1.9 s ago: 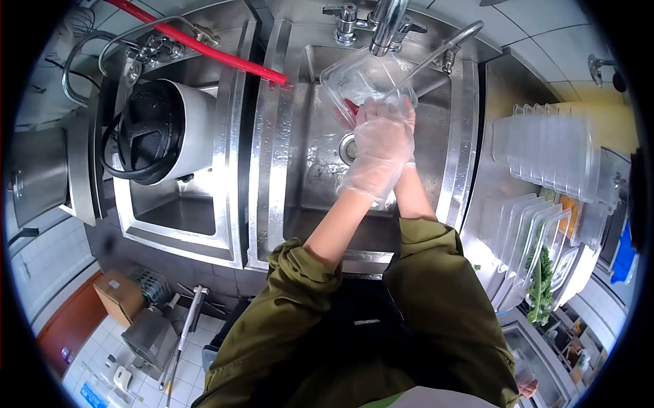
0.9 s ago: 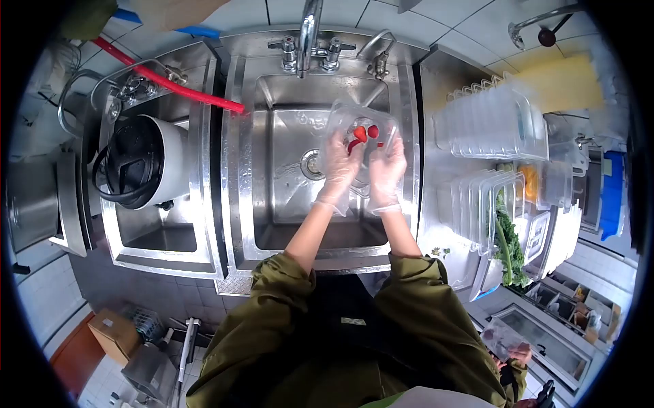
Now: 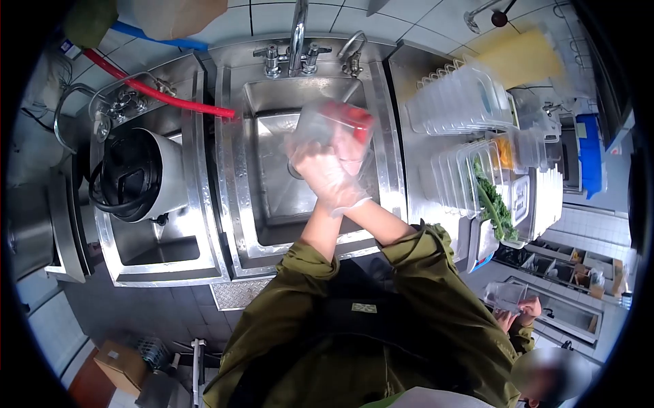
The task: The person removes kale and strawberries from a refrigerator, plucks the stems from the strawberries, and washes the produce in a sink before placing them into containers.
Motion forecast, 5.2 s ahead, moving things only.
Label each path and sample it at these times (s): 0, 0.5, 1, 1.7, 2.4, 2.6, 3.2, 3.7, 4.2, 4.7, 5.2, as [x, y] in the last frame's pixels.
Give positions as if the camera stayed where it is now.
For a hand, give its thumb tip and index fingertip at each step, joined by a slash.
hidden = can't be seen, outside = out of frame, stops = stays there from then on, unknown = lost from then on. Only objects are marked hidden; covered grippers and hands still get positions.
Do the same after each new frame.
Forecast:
clear plastic strawberry container: [332, 138] [332, 140] [326, 142] [324, 149] [332, 172] [332, 173] [411, 252] [453, 235] stops
red strawberries: [347, 118] [349, 118] [346, 131] [343, 144] [344, 189] [349, 185] [406, 254] [455, 234] stops
bunch of green kale: [494, 204] [494, 204] [494, 204] [494, 204] [494, 204] [494, 204] [494, 204] [494, 204] [494, 204] [488, 163] [323, 149]
clear plastic kale container: hidden hidden hidden hidden hidden hidden hidden hidden [523, 141] [556, 196] [313, 151]
left hand: [335, 128]/[346, 125] [337, 130]/[349, 125] [342, 138]/[350, 132] [360, 154]/[349, 146] [334, 182]/[335, 166] [347, 186]/[350, 169] [454, 189]/[450, 179] [482, 183]/[502, 178] [476, 151]/[475, 143] [464, 143]/[466, 140] [287, 164]/[283, 161]
right hand: [310, 154]/[301, 138] [311, 156]/[300, 139] [315, 164]/[298, 140] [357, 158]/[367, 134] [367, 189]/[380, 163] [368, 192]/[379, 164] [431, 268]/[439, 250] [463, 250]/[463, 247] [513, 249]/[522, 245] [502, 193]/[510, 162] [342, 157]/[346, 145]

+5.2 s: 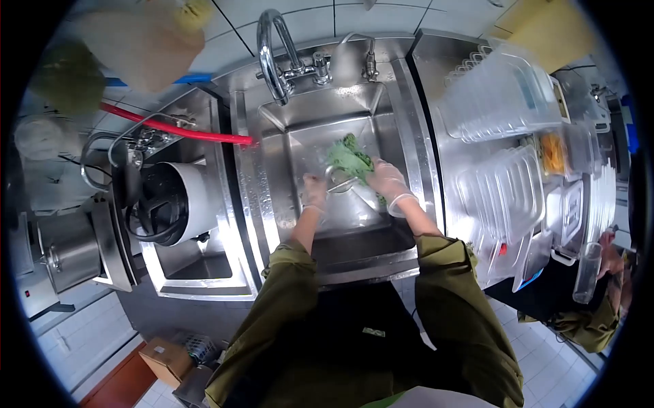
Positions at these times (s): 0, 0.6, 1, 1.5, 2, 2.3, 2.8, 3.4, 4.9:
bunch of green kale: [353, 163] [341, 161] [324, 163] [318, 170] [327, 167] [329, 165] [326, 168] [321, 171] [325, 166]
clear plastic kale container: [337, 169] [326, 154] stops
left hand: [319, 180]/[315, 177] [324, 154]/[329, 162] [322, 154]/[327, 156] [318, 160]/[320, 161] [309, 165]/[317, 168] [316, 157]/[314, 161] [310, 148]/[307, 146] [306, 143]/[303, 152] [315, 159]/[317, 167]
right hand: [368, 175]/[373, 160] [347, 158]/[334, 162] [331, 151]/[344, 153] [324, 69]/[335, 59] [332, 139]/[327, 143] [322, 138]/[317, 143] [317, 144]/[317, 148] [310, 147]/[316, 150] [329, 149]/[336, 139]

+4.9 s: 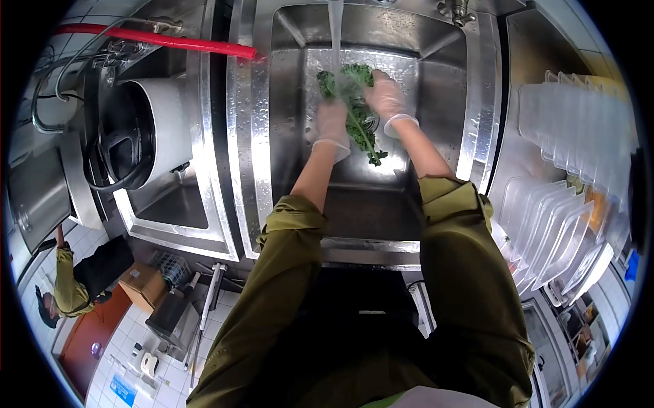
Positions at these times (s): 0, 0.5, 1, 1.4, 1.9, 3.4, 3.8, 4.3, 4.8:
bunch of green kale: [353, 107] [355, 108] [345, 115] [341, 107] [350, 122] [377, 185] [377, 185] [377, 185] [375, 160]
clear plastic kale container: [348, 94] [348, 94] [348, 94] [348, 94] [348, 94] [348, 94] [348, 94] [348, 94] [374, 134]
left hand: [339, 92]/[338, 103] [344, 92]/[347, 96] [329, 77]/[326, 86] [324, 83]/[320, 78] [342, 76]/[329, 84] [387, 154]/[380, 146] [417, 251]/[411, 237] [413, 273]/[409, 260] [400, 287]/[398, 273]
right hand: [363, 86]/[374, 75] [351, 101]/[357, 98] [338, 97]/[350, 90] [348, 77]/[349, 86] [353, 90]/[357, 88] [407, 217]/[405, 200] [426, 269]/[420, 254] [442, 245]/[439, 231] [379, 170]/[399, 159]

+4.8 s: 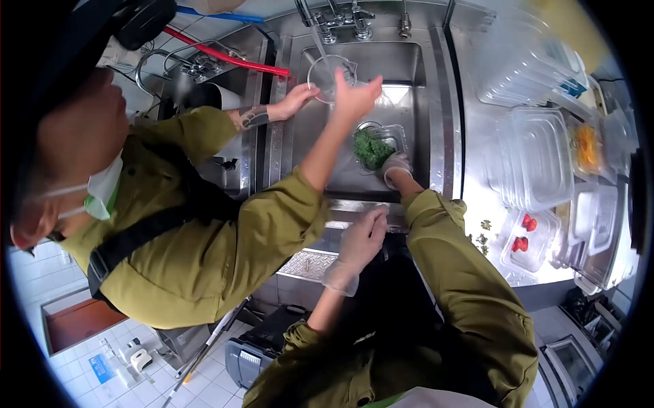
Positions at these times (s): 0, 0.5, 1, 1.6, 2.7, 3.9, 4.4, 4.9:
bunch of green kale: [373, 149] [384, 153] [414, 145] [428, 160] [424, 184] [529, 220] [508, 224] [511, 239]
clear plastic kale container: [381, 146] [380, 152] [369, 152] [376, 157] [385, 168] [492, 194] stops
left hand: [384, 220]/[382, 208] [383, 185]/[382, 183] [383, 132]/[381, 132] [415, 168]/[405, 160] [372, 183]/[376, 178] [500, 180]/[467, 153] [487, 173]/[478, 150] [500, 191]/[493, 161]
right hand: [381, 164]/[398, 157] [393, 168]/[394, 165] [419, 168]/[421, 165] [440, 181]/[439, 178] [453, 241]/[464, 207] [508, 262]/[537, 236] [520, 228]/[523, 214] [517, 210]/[512, 203]

